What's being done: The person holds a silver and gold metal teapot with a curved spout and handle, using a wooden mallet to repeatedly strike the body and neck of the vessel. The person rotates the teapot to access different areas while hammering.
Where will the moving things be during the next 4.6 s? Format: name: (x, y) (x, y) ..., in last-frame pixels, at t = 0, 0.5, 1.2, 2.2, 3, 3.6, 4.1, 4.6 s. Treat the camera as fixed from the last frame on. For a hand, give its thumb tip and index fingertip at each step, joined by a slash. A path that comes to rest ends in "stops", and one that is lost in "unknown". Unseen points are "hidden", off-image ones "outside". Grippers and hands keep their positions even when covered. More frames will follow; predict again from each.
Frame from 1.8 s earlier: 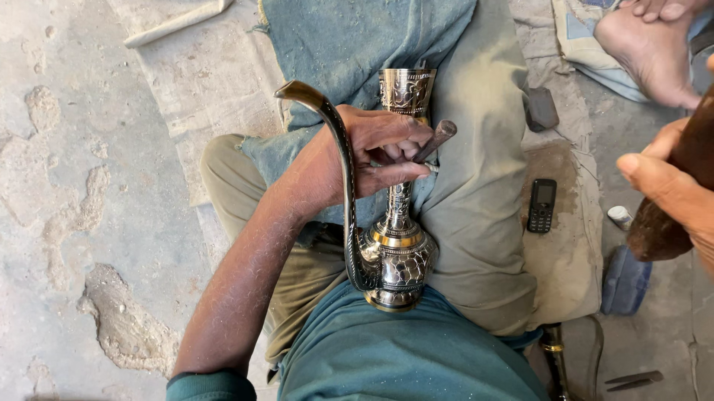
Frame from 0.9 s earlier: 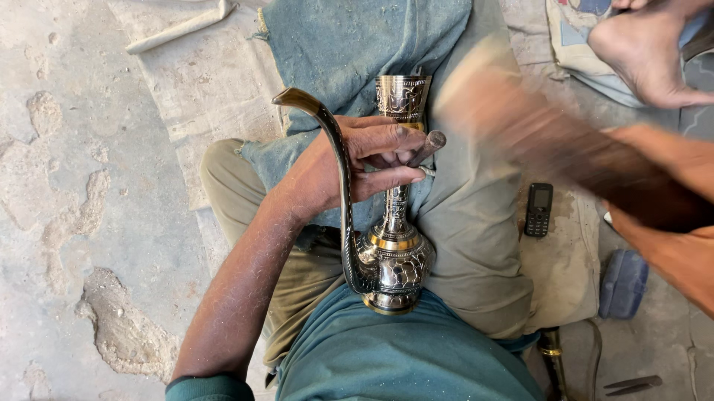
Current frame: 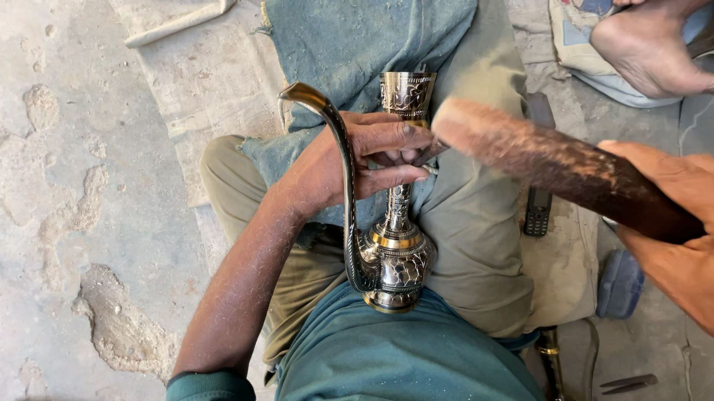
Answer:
engraved silver and gold teapot: (395, 241) (397, 241) (395, 243) (431, 247) (410, 240) (393, 250) (381, 244) (387, 242)
wooden mallet stick: (567, 167) (581, 166) (557, 153) (551, 196) (676, 224) (684, 275) (680, 285) hidden
small metal chisel: (430, 151) (428, 154) (415, 141) (395, 149) (452, 162) (459, 162) (415, 148) (417, 148)
left hand: (423, 183)/(435, 138) (426, 184)/(435, 138) (422, 172)/(424, 127) (401, 174)/(403, 152) (438, 191)/(466, 147) (439, 190)/(465, 148) (416, 182)/(423, 136) (417, 180)/(421, 136)
right hand: (611, 212)/(629, 179) (602, 217)/(618, 198) (584, 212)/(589, 160) (512, 239)/(519, 194) (594, 272)/(615, 237) (588, 272)/(609, 271) (632, 240)/(644, 224) (602, 198)/(602, 162)

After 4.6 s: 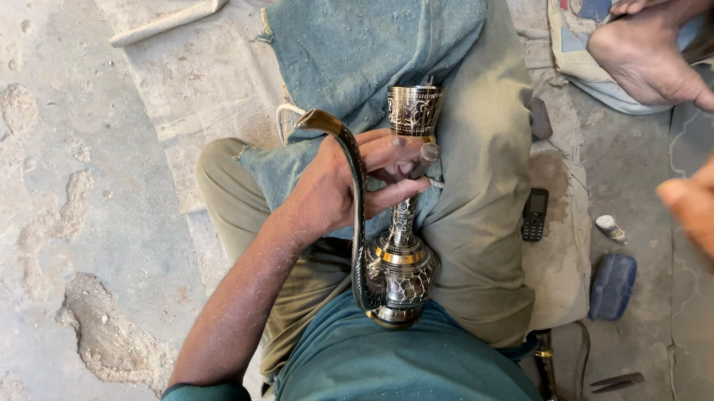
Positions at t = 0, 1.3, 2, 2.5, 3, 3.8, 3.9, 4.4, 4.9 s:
engraved silver and gold teapot: (398, 256) (388, 271) (415, 271) (406, 263) (390, 263) (407, 252) (405, 252) (403, 255) (405, 259)
wooden mallet stick: hidden (469, 237) (559, 242) (519, 226) (608, 175) (630, 179) (602, 190) (667, 158) (684, 173)
small metal chisel: (423, 160) (301, 201) hidden hidden (380, 169) (448, 161) (449, 164) (446, 163) (447, 170)
left hand: (423, 192)/(427, 149) (296, 215)/(313, 224) (328, 219)/(342, 219) (306, 219)/(324, 221) (384, 212)/(388, 167) (431, 194)/(441, 158) (433, 193)/(445, 156) (429, 194)/(448, 148) (431, 199)/(446, 156)
right hand: (598, 206)/(598, 171) (445, 288)/(449, 239) (493, 290)/(511, 259) (478, 283)/(485, 250) (542, 269)/(565, 213) (599, 255)/(614, 231) (598, 257)/(621, 229) (615, 264)/(632, 235) (605, 258)/(621, 224)

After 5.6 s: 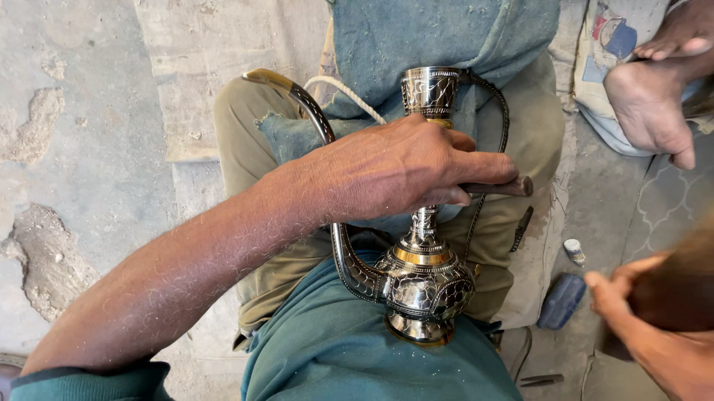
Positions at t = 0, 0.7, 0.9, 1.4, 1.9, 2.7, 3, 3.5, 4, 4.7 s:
engraved silver and gold teapot: (422, 257) (421, 260) (426, 259) (424, 258) (424, 254) (393, 259) (391, 257) (390, 254) (407, 257) (412, 256)
wooden mallet stick: (678, 287) (653, 258) (648, 267) (654, 334) (636, 334) (696, 231) (677, 218) (649, 200) (623, 183) (651, 239)
small metal chisel: (496, 187) (494, 201) (499, 202) (501, 201) (510, 202) (423, 161) (427, 156) (441, 163) (479, 178) (481, 190)
left hand: (465, 209)/(517, 164) (464, 215)/(520, 178) (465, 217)/(523, 182) (470, 216)/(533, 178) (472, 214)/(531, 182) (421, 191)/(419, 154) (419, 189)/(422, 150) (429, 188)/(432, 150) (453, 202)/(477, 164) (462, 208)/(497, 178)
right hand: (590, 295)/(609, 295) (601, 299)/(604, 286) (584, 306)/(607, 297) (579, 291)/(607, 290) (554, 309)/(561, 293) (606, 261)/(634, 235) (610, 261)/(638, 239) (620, 260)/(643, 246) (614, 251)/(635, 244) (596, 252)/(608, 246)

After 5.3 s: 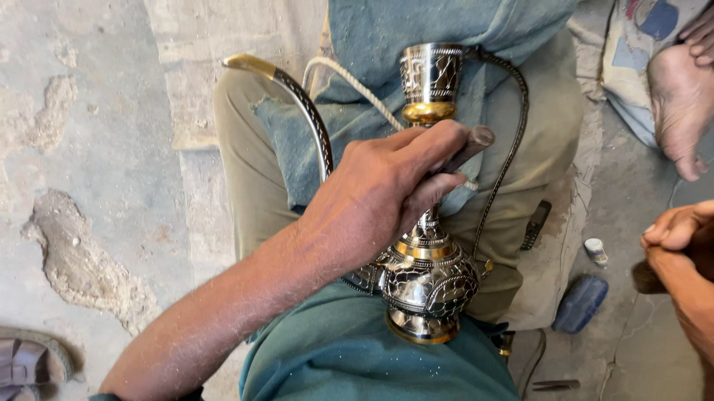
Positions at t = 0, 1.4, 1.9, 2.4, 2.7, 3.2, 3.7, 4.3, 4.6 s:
engraved silver and gold teapot: (425, 253) (427, 247) (428, 245) (432, 244) (443, 238) (462, 238) (454, 233) stops
wooden mallet stick: (694, 258) hidden (614, 129) (639, 218) (653, 267) (580, 166) (600, 114) (546, 173) (543, 174)
small metal chisel: (465, 150) (472, 148) (458, 146) (473, 161) (463, 131) (486, 149) (474, 142) (474, 148) (475, 148)
left hand: (462, 186)/(464, 151) (465, 178)/(476, 133) (456, 178)/(458, 141) (460, 187)/(468, 152) (472, 178)/(468, 135) (481, 175)/(489, 127) (470, 173)/(479, 125) stops
right hand: (640, 237)/(659, 234) (634, 232)/(644, 227) (629, 234)/(638, 231) (623, 231)/(631, 229) (609, 231)/(615, 229) (553, 168)/(557, 166) (547, 164)/(551, 163) (558, 177)/(563, 177) (565, 183)/(570, 184)

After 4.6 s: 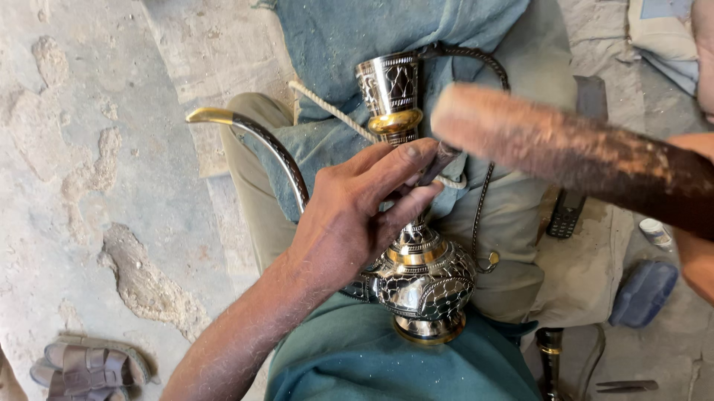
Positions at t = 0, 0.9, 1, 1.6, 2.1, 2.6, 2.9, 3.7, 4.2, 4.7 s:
engraved silver and gold teapot: (417, 257) (415, 256) (419, 263) (432, 255) (437, 251) (436, 253) (432, 254) (435, 253) (440, 257) (438, 260)
wooden mallet stick: (586, 156) (672, 227) (687, 200) outside (701, 60) (597, 114) (668, 85) (652, 70) (600, 101) (587, 123)
small metal chisel: (435, 164) (397, 117) (413, 113) (466, 103) (469, 91) (471, 90) (467, 92) (465, 92) (465, 99) (460, 107)
left hand: (436, 193)/(438, 143) (414, 159)/(408, 100) (423, 156)/(419, 89) (459, 137)/(471, 84) (457, 134)/(465, 76) (458, 133)/(468, 76) (456, 138)/(464, 78) (457, 136)/(460, 79) (461, 137)/(467, 82) (461, 142)/(465, 81)
right hand: (616, 164)/(622, 165) (661, 202)/(661, 196) (653, 223)/(642, 192) (630, 186)/(649, 177) (585, 146)/(597, 133) (588, 150)/(597, 134) (595, 152)/(605, 133) (622, 154)/(641, 126) (629, 149)/(659, 113) (633, 157)/(658, 135)

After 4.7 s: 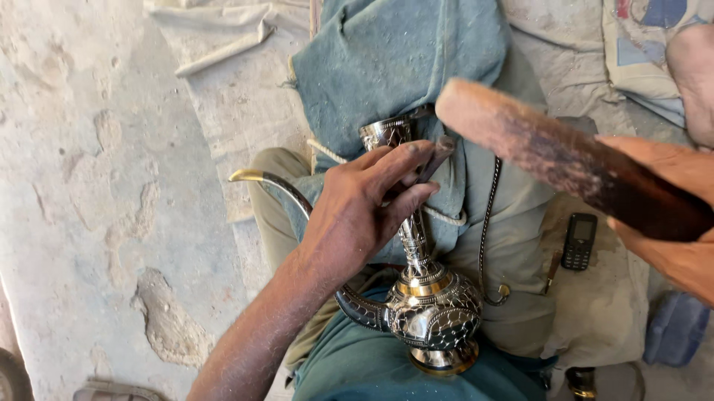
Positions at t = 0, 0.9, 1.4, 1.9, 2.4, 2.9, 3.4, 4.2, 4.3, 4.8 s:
engraved silver and gold teapot: (424, 288) (425, 288) (416, 295) (414, 305) (441, 293) (429, 305) (431, 297) (411, 311) (406, 311) (407, 326)
wooden mallet stick: (578, 162) hidden hidden outside (572, 258) (536, 281) (532, 276) (553, 369) (568, 390) (551, 386)
small metal chisel: (433, 162) (446, 171) (442, 184) (440, 196) (319, 276) (319, 301) (336, 313) (309, 288) (308, 286) (305, 298)
left hand: (436, 189)/(435, 142) (437, 200)/(443, 154) (428, 215)/(441, 165) (427, 218)/(439, 173) (353, 286)/(333, 270) (342, 307)/(332, 301) (344, 317)/(348, 298) (328, 287)/(342, 300) (327, 286)/(342, 298) (322, 298)/(338, 313)
right hand: (625, 192)/(647, 171) (647, 215)/(656, 221) (632, 219)/(642, 220) (621, 234)/(630, 214) (519, 310)/(531, 271) (503, 306)/(512, 278) (505, 302)/(512, 276) (486, 383)/(511, 360) (490, 398)/(518, 376) outside/(505, 388)

